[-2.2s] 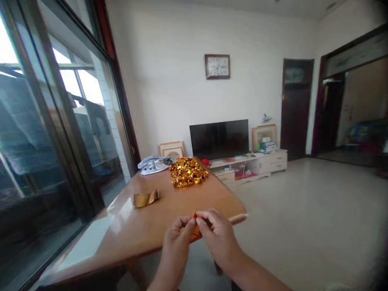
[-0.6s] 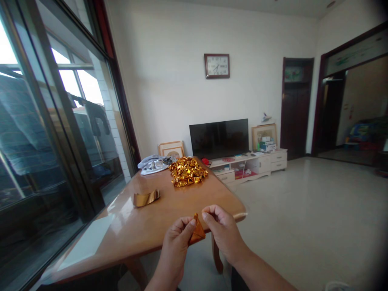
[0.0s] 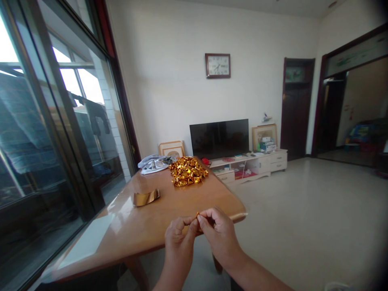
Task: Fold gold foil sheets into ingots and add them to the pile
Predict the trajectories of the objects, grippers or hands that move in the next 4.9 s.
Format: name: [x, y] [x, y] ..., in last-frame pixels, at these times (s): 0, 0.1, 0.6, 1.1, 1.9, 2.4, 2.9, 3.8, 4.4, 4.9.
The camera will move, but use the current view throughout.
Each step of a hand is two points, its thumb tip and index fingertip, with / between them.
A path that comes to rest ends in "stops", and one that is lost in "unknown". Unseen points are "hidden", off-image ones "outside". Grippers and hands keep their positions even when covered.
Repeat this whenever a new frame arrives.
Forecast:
folded gold foil ingot: [198, 224] [199, 224] [202, 228] [199, 236] [201, 239] [202, 229] [204, 229] [197, 224] [196, 229] [194, 227]
right hand: [202, 218]/[201, 222] [202, 219]/[202, 223] [203, 215]/[205, 223] [206, 214]/[206, 222] [204, 220]/[204, 227] [211, 211]/[212, 220] [212, 213]/[211, 221] [210, 215]/[209, 223] [199, 223]/[200, 231] [198, 223]/[198, 229]

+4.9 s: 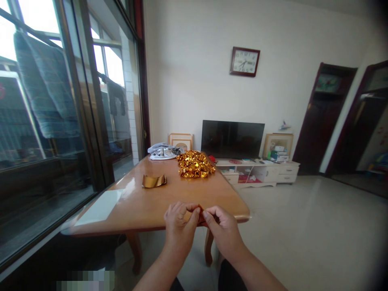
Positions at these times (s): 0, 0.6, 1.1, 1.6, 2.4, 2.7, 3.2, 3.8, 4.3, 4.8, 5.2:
folded gold foil ingot: [201, 216] [199, 215] [200, 218] [201, 225] [196, 219] [199, 219] [201, 216] [203, 211] stops
left hand: [198, 210]/[198, 212] [196, 212]/[195, 214] [197, 208]/[195, 215] [199, 209]/[197, 215] [190, 206]/[188, 214] [191, 205]/[190, 214] [192, 207]/[191, 210] [196, 211]/[193, 213] [199, 214]/[194, 211] [197, 218]/[194, 212] [195, 215]/[194, 213]

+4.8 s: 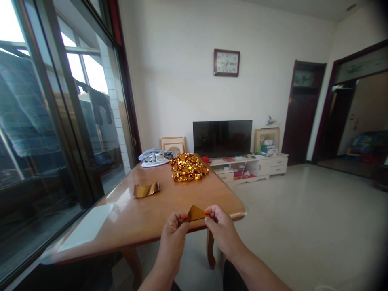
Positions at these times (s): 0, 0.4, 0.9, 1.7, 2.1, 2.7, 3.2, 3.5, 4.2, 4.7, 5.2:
folded gold foil ingot: [196, 213] [195, 214] [193, 213] [193, 215] [193, 216] [191, 218] [193, 226] [195, 233] [199, 222] stops
left hand: [191, 224]/[188, 218] [190, 221]/[188, 219] [189, 219]/[187, 212] [188, 223]/[189, 214] [189, 223]/[190, 215] [188, 224]/[191, 218] [187, 228]/[193, 225] [189, 231]/[191, 238] [193, 230]/[193, 237] stops
right hand: [206, 218]/[206, 215] [207, 216]/[205, 210] [204, 217]/[198, 211] [203, 219]/[196, 214] [203, 221]/[198, 217] [202, 222]/[197, 224] [204, 224]/[202, 224] [203, 231]/[204, 235] [208, 223]/[208, 230] stops

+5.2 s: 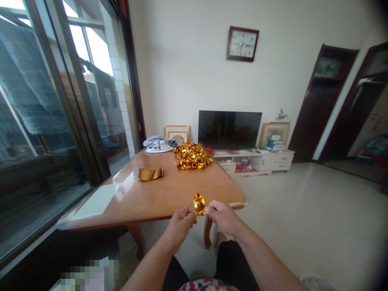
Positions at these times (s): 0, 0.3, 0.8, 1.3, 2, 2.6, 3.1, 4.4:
folded gold foil ingot: [199, 205] [200, 208] [199, 209] [200, 207] [200, 214] [199, 219] [201, 224] [194, 203]
left hand: [197, 214]/[195, 220] [197, 213]/[194, 221] [198, 217]/[195, 221] [197, 218]/[194, 221] [193, 214]/[191, 216] [190, 215]/[189, 220] [192, 218]/[191, 223] [188, 205]/[188, 209]
right hand: [206, 209]/[209, 214] [206, 214]/[210, 218] [207, 216]/[210, 218] [207, 215]/[211, 216] [208, 221]/[210, 221] [206, 227]/[209, 227] [206, 215]/[206, 216] [203, 209]/[199, 212]

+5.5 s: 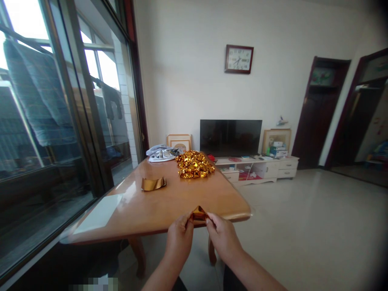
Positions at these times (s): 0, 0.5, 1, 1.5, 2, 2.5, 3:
folded gold foil ingot: [199, 213] [198, 219] [199, 219] [199, 219] [199, 212] [203, 202] [200, 201]
left hand: [193, 220]/[198, 215] [193, 224]/[197, 219] [194, 224]/[198, 220] [193, 225]/[198, 221] [196, 220]/[197, 212] [189, 198]/[196, 197] [195, 196]/[199, 193]
right hand: [210, 221]/[203, 215] [210, 220]/[206, 223] [210, 222]/[205, 222] [209, 224]/[204, 225] [209, 217]/[204, 215] [212, 200]/[207, 202] [207, 198]/[203, 203]

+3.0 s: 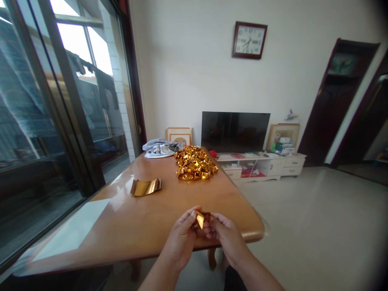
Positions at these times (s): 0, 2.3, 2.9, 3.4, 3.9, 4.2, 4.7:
folded gold foil ingot: [201, 219] [192, 177] [195, 175] [197, 176] [196, 175] [196, 175] [192, 176]
left hand: [195, 214]/[200, 208] [189, 177]/[191, 179] [190, 175]/[192, 179] [195, 176]/[194, 179] [195, 176]/[193, 179] [196, 177]/[193, 177] [189, 174]/[191, 176]
right hand: [211, 216]/[205, 220] [197, 176]/[196, 177] [201, 173]/[201, 179] [200, 174]/[200, 180] [200, 174]/[200, 178] [201, 174]/[200, 178] [199, 179]/[196, 179]

